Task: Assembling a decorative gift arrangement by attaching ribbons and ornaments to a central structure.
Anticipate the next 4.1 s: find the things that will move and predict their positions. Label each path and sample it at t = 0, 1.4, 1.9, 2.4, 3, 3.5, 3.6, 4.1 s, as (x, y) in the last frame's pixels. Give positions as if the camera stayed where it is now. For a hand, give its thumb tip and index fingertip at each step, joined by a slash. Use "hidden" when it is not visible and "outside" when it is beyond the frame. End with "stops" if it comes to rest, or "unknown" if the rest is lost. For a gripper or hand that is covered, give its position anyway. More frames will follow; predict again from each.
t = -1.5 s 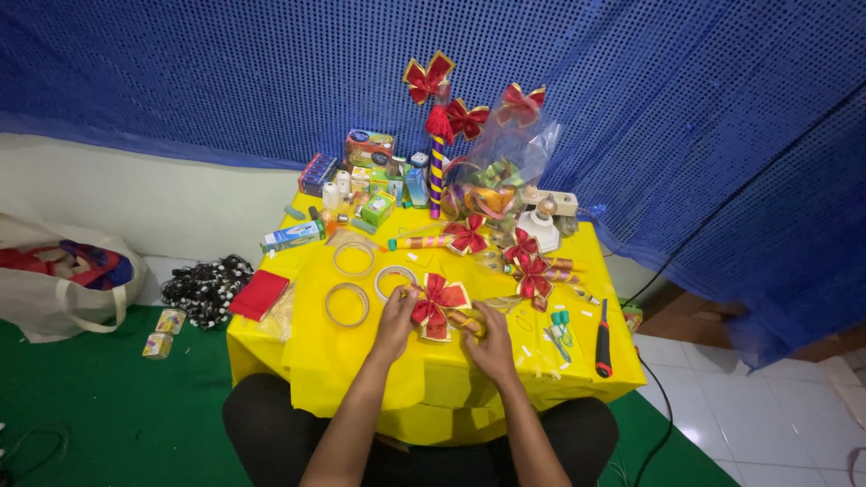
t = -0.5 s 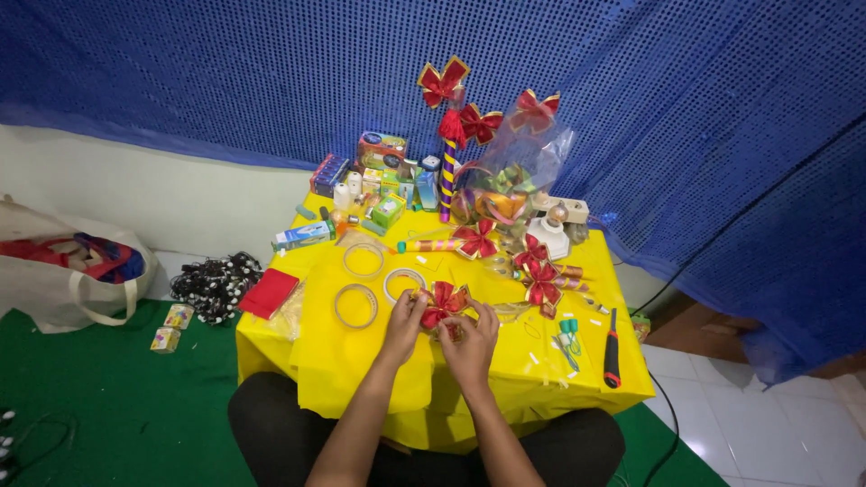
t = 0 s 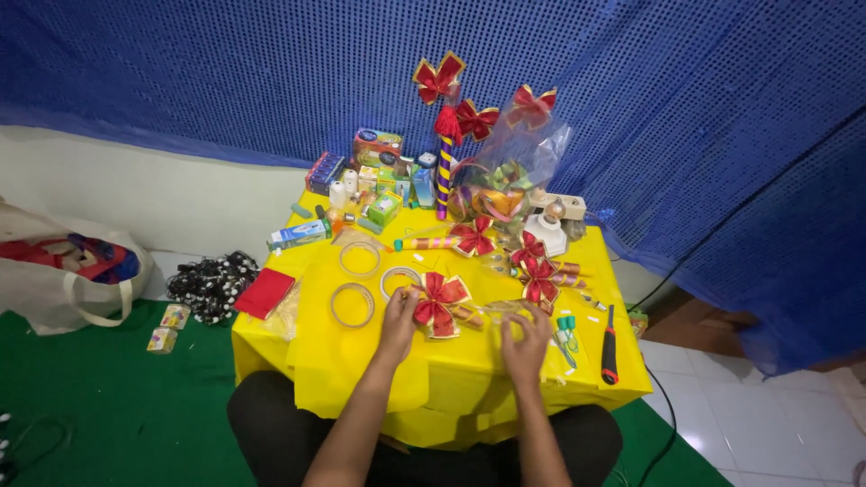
decorated tube with red bow: (440, 304) (513, 299) (498, 302) (491, 302) (486, 316) stops
small bulb with green socket: (394, 245) (394, 245) hidden hidden (463, 280) (467, 287) stops
left hand: (414, 290)/(419, 290) (426, 310)/(425, 313) (404, 249)/(407, 231) (388, 254)/(397, 244) (458, 288)/(453, 283) (463, 293)/(464, 287) (463, 294)/(467, 287) (475, 300)/(467, 290)
right hand: (505, 321)/(507, 319) (500, 327)/(500, 314) (496, 332)/(498, 313) stops

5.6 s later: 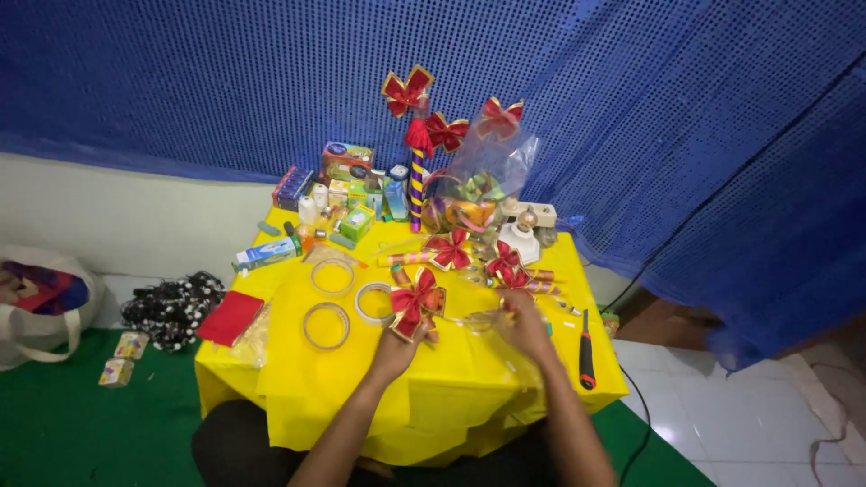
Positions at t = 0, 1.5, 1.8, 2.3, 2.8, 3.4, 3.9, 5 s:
decorated tube with red bow: (415, 302) (441, 317) stops
left hand: (431, 326)/(429, 320) (439, 340)/(439, 315) (438, 340)/(438, 317) (437, 340)/(438, 315) (438, 339)/(438, 316) (438, 341)/(438, 315) (438, 342)/(438, 316) (418, 350)/(421, 286)
right hand: (497, 315)/(498, 293) (443, 284)/(441, 250) (445, 272)/(437, 252) (440, 273)/(433, 255) (434, 271)/(437, 246) (437, 268)/(425, 250) (443, 267)/(427, 250) (441, 271)/(434, 254)

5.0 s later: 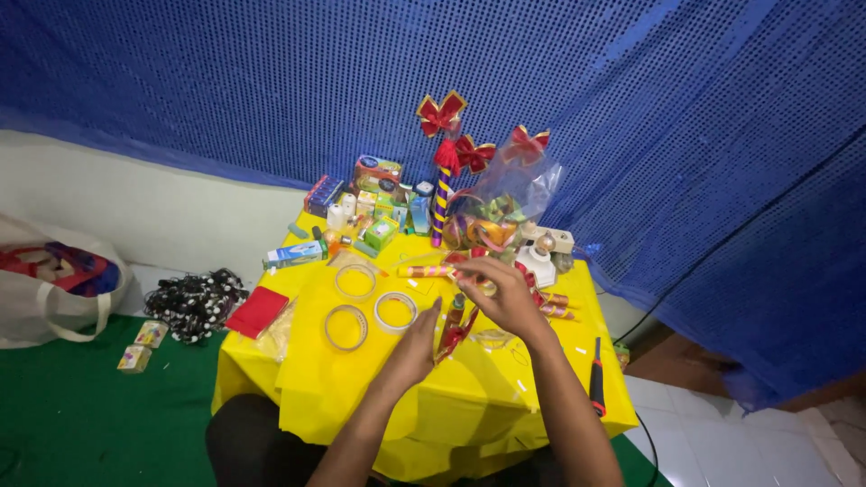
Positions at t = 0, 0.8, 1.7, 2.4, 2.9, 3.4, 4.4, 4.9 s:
decorated tube with red bow: (455, 329) (468, 326) (469, 326) (470, 330) (428, 325) (449, 335) (484, 312) (472, 315)
small bulb with green socket: (459, 299) (457, 304) (459, 304) (458, 308) (396, 290) (419, 304) (468, 278) (457, 282)
left hand: (431, 362)/(439, 299) (460, 313)/(454, 302) (462, 314)/(455, 301) (463, 315)/(454, 303) (401, 297)/(398, 291) (417, 314)/(418, 308) unknown
right hand: (463, 284)/(457, 267) (464, 287)/(459, 266) (462, 285)/(456, 266) (457, 287)/(454, 267) (486, 344)/(481, 322) (469, 361)/(461, 347) (486, 348)/(483, 338) (480, 350)/(480, 337)

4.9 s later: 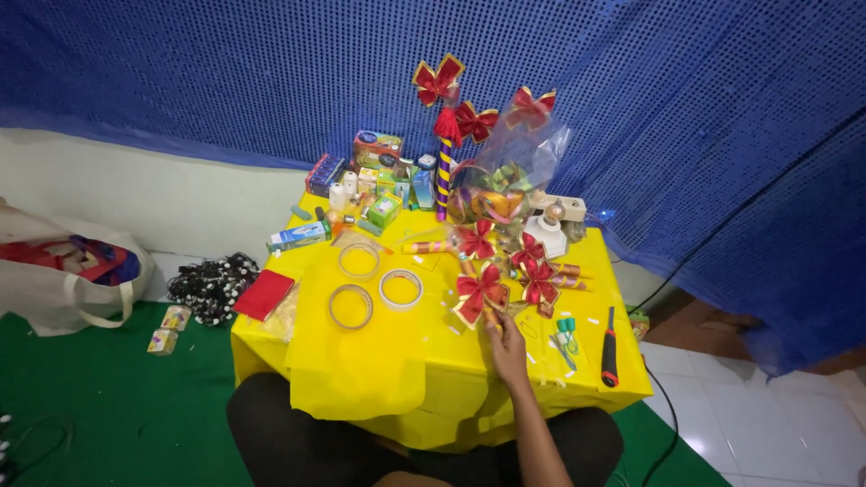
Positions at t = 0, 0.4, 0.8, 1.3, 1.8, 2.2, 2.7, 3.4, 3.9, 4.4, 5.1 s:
decorated tube with red bow: (480, 291) (476, 293) (491, 296) (476, 288) (464, 292) (457, 326) (432, 349) (437, 266) (430, 247) (481, 276) (481, 276)
small bulb with green socket: (464, 258) (460, 258) (466, 252) (473, 244) (478, 246) (461, 261) (423, 277) hidden hidden hidden (439, 285)
right hand: (490, 326)/(489, 313) (489, 325)/(490, 313) (478, 326)/(482, 307) (440, 315)/(451, 302) (431, 307)/(445, 301) (448, 338)/(451, 320) (441, 355)/(443, 339) (430, 280)/(441, 286) (436, 267)/(443, 273) (432, 291)/(427, 284) (689, 310)/(692, 302)

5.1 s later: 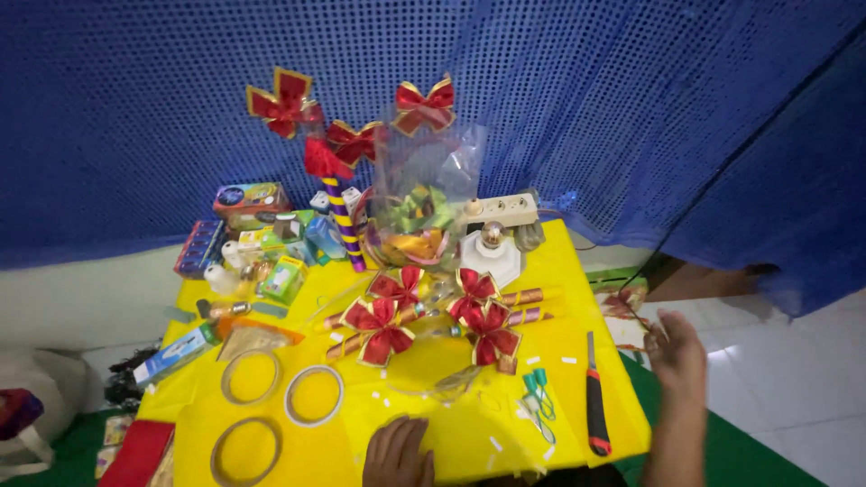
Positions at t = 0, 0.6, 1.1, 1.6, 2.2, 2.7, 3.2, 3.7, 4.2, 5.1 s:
white tube: hidden (611, 314) (694, 380) (730, 389) (453, 369) (433, 338) (430, 330) (441, 332) (449, 330) (455, 337)
right hand: (671, 320)/(674, 312) (575, 320)/(579, 316) (595, 387)/(598, 390) (696, 429)/(723, 415) (470, 405)/(467, 390) (467, 346)/(464, 344) (479, 327)/(469, 328) (478, 330)/(482, 319) (467, 338)/(462, 331) (466, 338)/(463, 331)

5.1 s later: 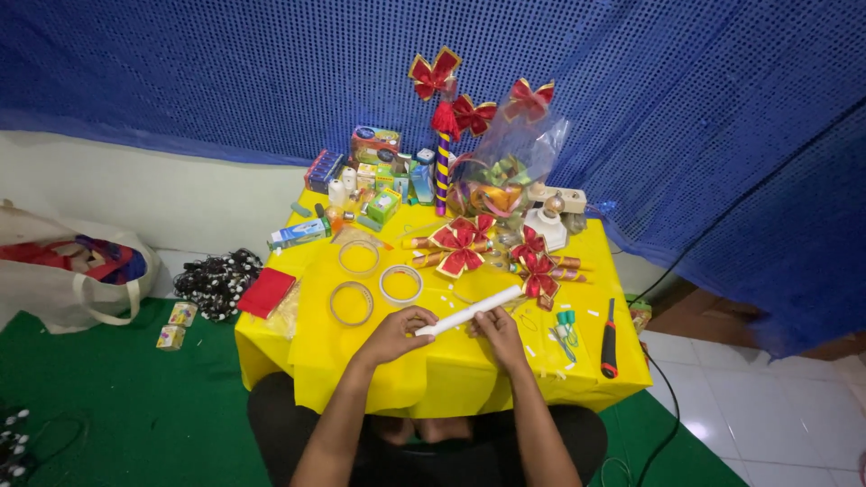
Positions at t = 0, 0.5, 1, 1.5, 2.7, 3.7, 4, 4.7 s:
white tube: (468, 313) (476, 310) (475, 310) (499, 273) (458, 316) (456, 309) (466, 305) (461, 311)
left hand: (434, 341)/(434, 326) (431, 336)/(432, 315) (433, 337)/(432, 319) (435, 345)/(438, 331) (426, 324)/(437, 307) (420, 308)/(418, 287) (407, 307)/(409, 291) (395, 304)/(405, 293)
right hand: (479, 314)/(476, 308) (488, 309)/(484, 302) (484, 313)/(481, 306) (496, 298)/(493, 293) (489, 321)/(486, 308) (478, 326)/(482, 312) stops

